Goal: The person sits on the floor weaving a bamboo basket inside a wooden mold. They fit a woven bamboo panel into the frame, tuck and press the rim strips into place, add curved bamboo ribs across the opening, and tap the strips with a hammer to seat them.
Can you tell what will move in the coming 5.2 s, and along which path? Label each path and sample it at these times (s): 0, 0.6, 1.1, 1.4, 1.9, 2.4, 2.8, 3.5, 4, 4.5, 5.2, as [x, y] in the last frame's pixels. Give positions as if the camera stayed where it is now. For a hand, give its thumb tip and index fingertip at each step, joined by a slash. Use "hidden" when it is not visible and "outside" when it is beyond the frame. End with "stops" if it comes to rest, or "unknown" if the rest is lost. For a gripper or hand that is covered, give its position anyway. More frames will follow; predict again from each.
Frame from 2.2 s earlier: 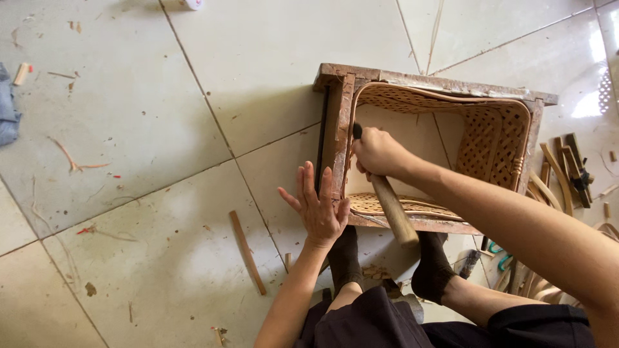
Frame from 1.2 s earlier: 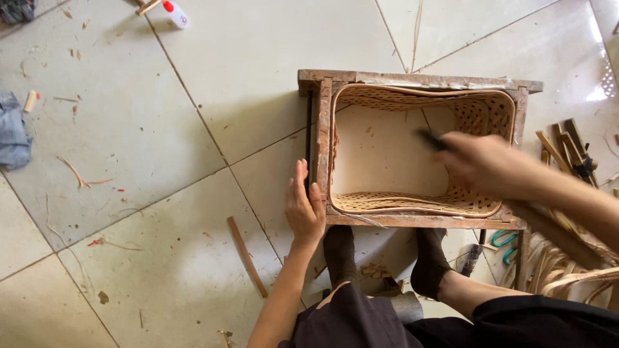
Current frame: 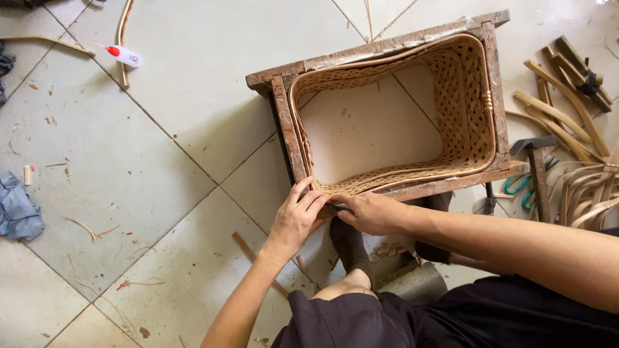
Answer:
knife with wooden handle: [338, 208] [336, 212] [398, 155] [319, 123] [271, 143] [250, 180] [391, 69] [484, 205] [472, 225] stops
wooden mold with woven bamboo basket: [389, 121] [389, 121] [392, 116] [390, 117] [390, 116] [390, 115] [389, 117] [376, 129] [327, 135] [370, 133] [382, 143]
left hand: [320, 220]/[325, 195] [320, 222]/[326, 194] [326, 191]/[289, 170] [318, 190]/[293, 170] [321, 190]/[304, 189] [319, 189]/[299, 179] [315, 188]/[294, 173] [292, 118]/[253, 89] [253, 103]/[243, 85] [343, 156]/[335, 131] [401, 215]/[418, 199]
right hand: [338, 215]/[329, 196] [343, 228]/[335, 195] [333, 181]/[328, 173] [315, 174]/[306, 171] [307, 188]/[311, 177] [298, 179]/[291, 176] [378, 111]/[360, 108] [488, 158]/[493, 170] [485, 207]/[488, 201] [508, 267]/[524, 259] [510, 247]/[529, 236]

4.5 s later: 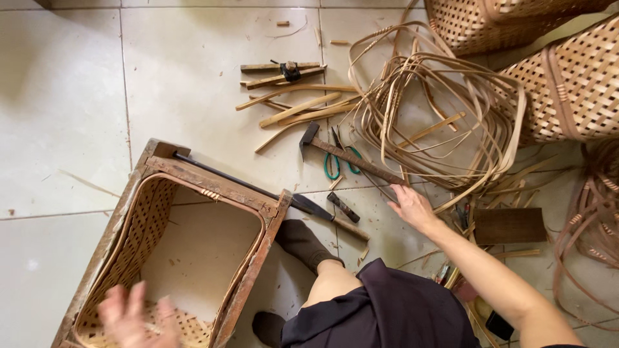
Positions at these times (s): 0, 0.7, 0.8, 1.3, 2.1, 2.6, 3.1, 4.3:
wooden mold with woven bamboo basket: [174, 256] [174, 267] [173, 266] [172, 245] [162, 241] stops
bamboo rim hoop: hidden hidden [440, 120] [361, 173] [166, 208] [163, 215] [166, 219] [127, 165]
left hand: [165, 300]/[140, 292] [248, 288]/[243, 268] [248, 287]/[244, 267] [234, 272]/[230, 261] [209, 317]/[195, 317] [240, 313]/[204, 314] [239, 310]/[208, 317] [224, 307]/[217, 294]
right hand: [388, 200]/[390, 184] [369, 192]/[368, 173] [370, 187]/[367, 170] [319, 200]/[298, 194] [246, 236]/[233, 257] [227, 241]/[218, 253] [233, 262]/[227, 260] [236, 268]/[233, 265]

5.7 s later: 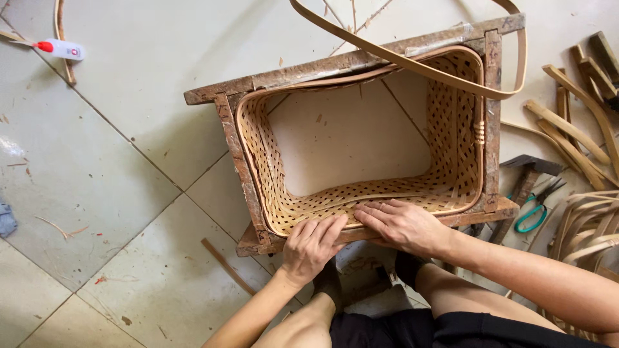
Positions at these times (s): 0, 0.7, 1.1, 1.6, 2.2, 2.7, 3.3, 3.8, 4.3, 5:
bamboo rim hoop: [416, 34] [410, 12] [370, 126] [403, 122] [403, 116] [379, 111] [375, 118] [359, 109] [352, 123] [345, 132]
left hand: [338, 243]/[341, 215] [338, 238]/[339, 210] [314, 237]/[290, 211] [302, 210]/[290, 204] [298, 221]/[296, 214] [314, 238]/[294, 214] [309, 242]/[294, 224] [308, 245]/[290, 228] stops
right hand: [375, 240]/[361, 209] [383, 49]/[386, 40] [385, 201]/[359, 192] [388, 220]/[345, 200] [379, 229]/[336, 207] [356, 221]/[337, 205] [384, 178]/[359, 167] [485, 42]/[496, 47] [474, 61]/[478, 63] [462, 222]/[447, 182]

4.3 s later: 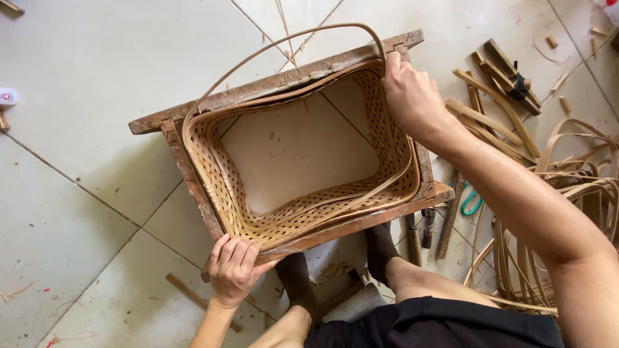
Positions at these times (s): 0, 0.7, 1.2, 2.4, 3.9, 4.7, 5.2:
bamboo rim hoop: [300, 133] [296, 142] [298, 149] [298, 143] [301, 173] [308, 190] [309, 184]
left hand: [275, 257]/[256, 242] [274, 255]/[254, 241] [277, 255]/[254, 241] [284, 251]/[256, 240] [288, 266]/[265, 256] [208, 188]/[183, 196] [208, 174]/[190, 173]
right hand: [392, 70]/[397, 71] [411, 209]/[392, 175] [411, 207]/[396, 186] [417, 202]/[403, 183] [285, 106]/[282, 101] [307, 161]/[309, 157] [298, 146]/[301, 146]

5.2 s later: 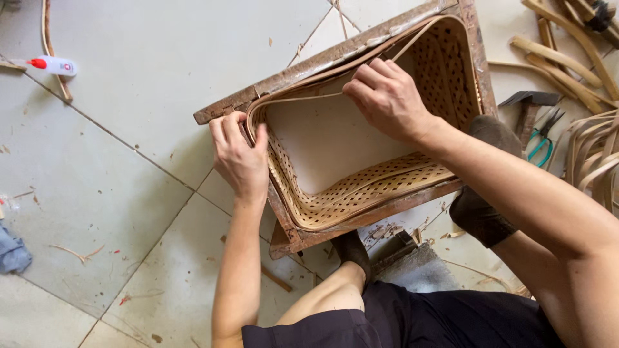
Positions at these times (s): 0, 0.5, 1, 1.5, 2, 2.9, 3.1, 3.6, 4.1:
bamboo rim hoop: [363, 130] [363, 129] [354, 136] [346, 129] [342, 133] [346, 131] [351, 129] [352, 126] [346, 139]
left hand: [258, 127]/[241, 125] [252, 118]/[248, 117] [343, 85]/[353, 73] [346, 84]/[356, 74] [356, 103]/[358, 95] [351, 95]/[351, 92] [351, 86]/[344, 86] [355, 83]/[351, 82] [378, 201]/[376, 194]
right hand: [349, 90]/[352, 90] [347, 87]/[349, 86] [436, 51]/[455, 31] [453, 103]/[483, 82] [464, 93]/[464, 82] [467, 104]/[486, 100] [532, 145]/[544, 133] [492, 163]/[460, 152] [470, 162]/[469, 162]

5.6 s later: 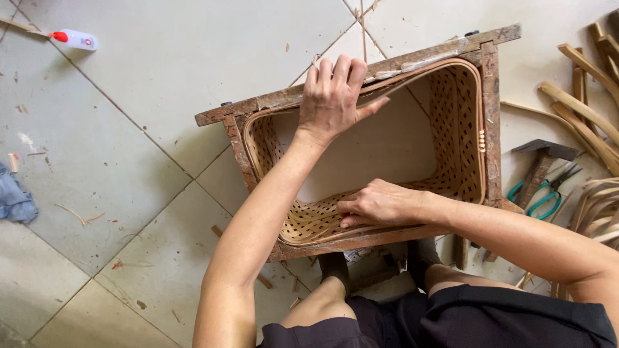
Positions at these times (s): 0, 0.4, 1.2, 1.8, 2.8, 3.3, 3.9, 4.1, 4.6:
bamboo rim hoop: [365, 155] [364, 158] [356, 157] [372, 153] [346, 162] [362, 155] [384, 147] [385, 143] [377, 145]
left hand: [388, 98]/[349, 70] [344, 125]/[325, 93] [369, 220]/[373, 207] [289, 236]/[292, 233] [381, 250]/[386, 207] [389, 244]/[389, 202] [395, 231]/[395, 193] stops
right hand: [345, 226]/[351, 214] [361, 196]/[357, 184] [444, 263]/[417, 236] [370, 230]/[348, 203] [459, 217]/[465, 209] [468, 207]/[473, 200] [483, 199]/[478, 194] [477, 189]/[476, 181] [267, 176]/[284, 168]

